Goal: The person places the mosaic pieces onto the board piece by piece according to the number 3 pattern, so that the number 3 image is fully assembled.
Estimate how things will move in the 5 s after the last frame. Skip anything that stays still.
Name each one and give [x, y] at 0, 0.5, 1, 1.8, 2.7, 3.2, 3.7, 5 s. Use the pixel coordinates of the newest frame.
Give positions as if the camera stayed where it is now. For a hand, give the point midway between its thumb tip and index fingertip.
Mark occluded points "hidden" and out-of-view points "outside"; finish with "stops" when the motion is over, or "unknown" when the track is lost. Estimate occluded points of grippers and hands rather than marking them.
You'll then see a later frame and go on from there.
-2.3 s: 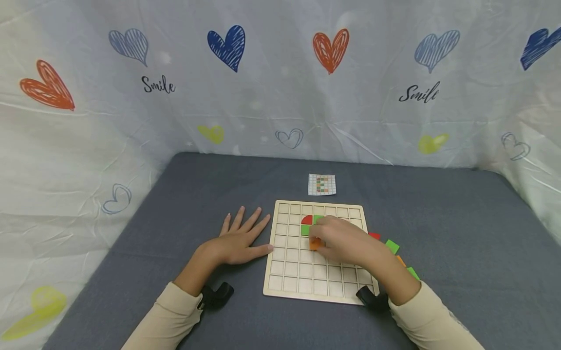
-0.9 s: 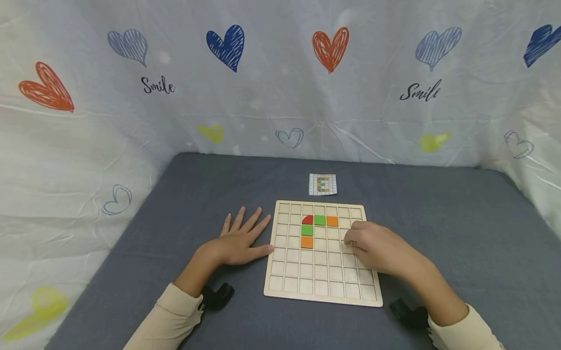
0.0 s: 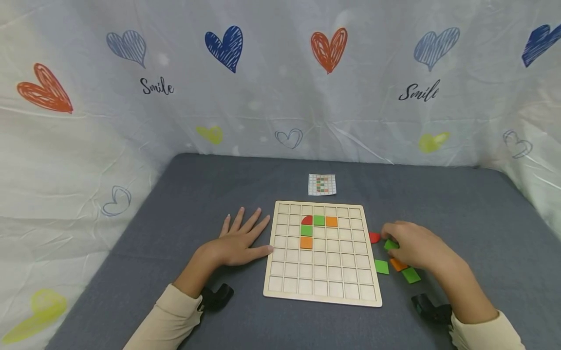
green square tile: [390, 245] [390, 246] [380, 245] [359, 244] [332, 245] [327, 245] [318, 245] [320, 244]
green square tile: [411, 275] [411, 275] [411, 275] [411, 275] [411, 275] [411, 275] [411, 275] [402, 264]
right hand: [383, 248] [383, 248] [373, 248] [354, 245] [330, 247] [327, 249] [317, 249] [394, 266]

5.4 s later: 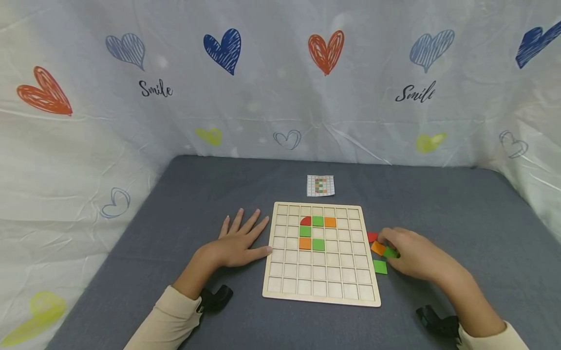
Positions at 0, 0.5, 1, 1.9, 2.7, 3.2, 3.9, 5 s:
green square tile: [390, 254] [391, 252] [383, 252] [345, 255] [316, 259] [303, 259] stops
right hand: [382, 254] [384, 255] [375, 254] [341, 258] [314, 262] [303, 263] [302, 263] [364, 231]

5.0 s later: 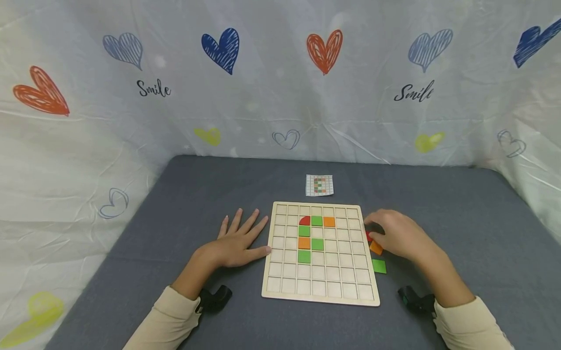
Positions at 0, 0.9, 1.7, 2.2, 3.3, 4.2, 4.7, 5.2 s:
red quarter-circle tile: [370, 236] [376, 232] [360, 241] [345, 252] [309, 277] [303, 268] stops
right hand: [363, 231] [372, 237] [353, 245] [340, 256] [309, 282] [300, 275] [317, 269] [375, 270]

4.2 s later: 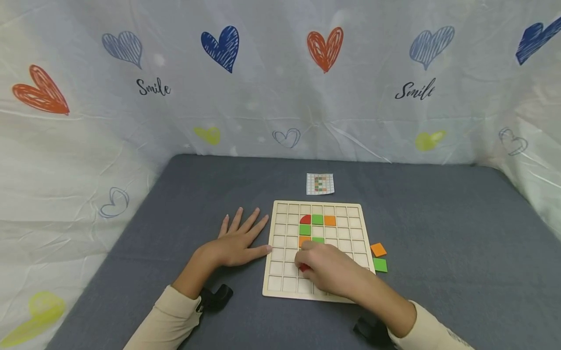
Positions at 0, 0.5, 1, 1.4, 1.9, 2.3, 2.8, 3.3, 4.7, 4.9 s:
green square tile: [380, 264] [380, 264] [380, 263] [380, 262] [379, 262] [375, 260] [348, 269] [327, 272] [319, 271] [319, 271]
right hand: [301, 274] [318, 268] [376, 268] [381, 266] [382, 264] [374, 263] [348, 271] [331, 274] [377, 251] [376, 252]

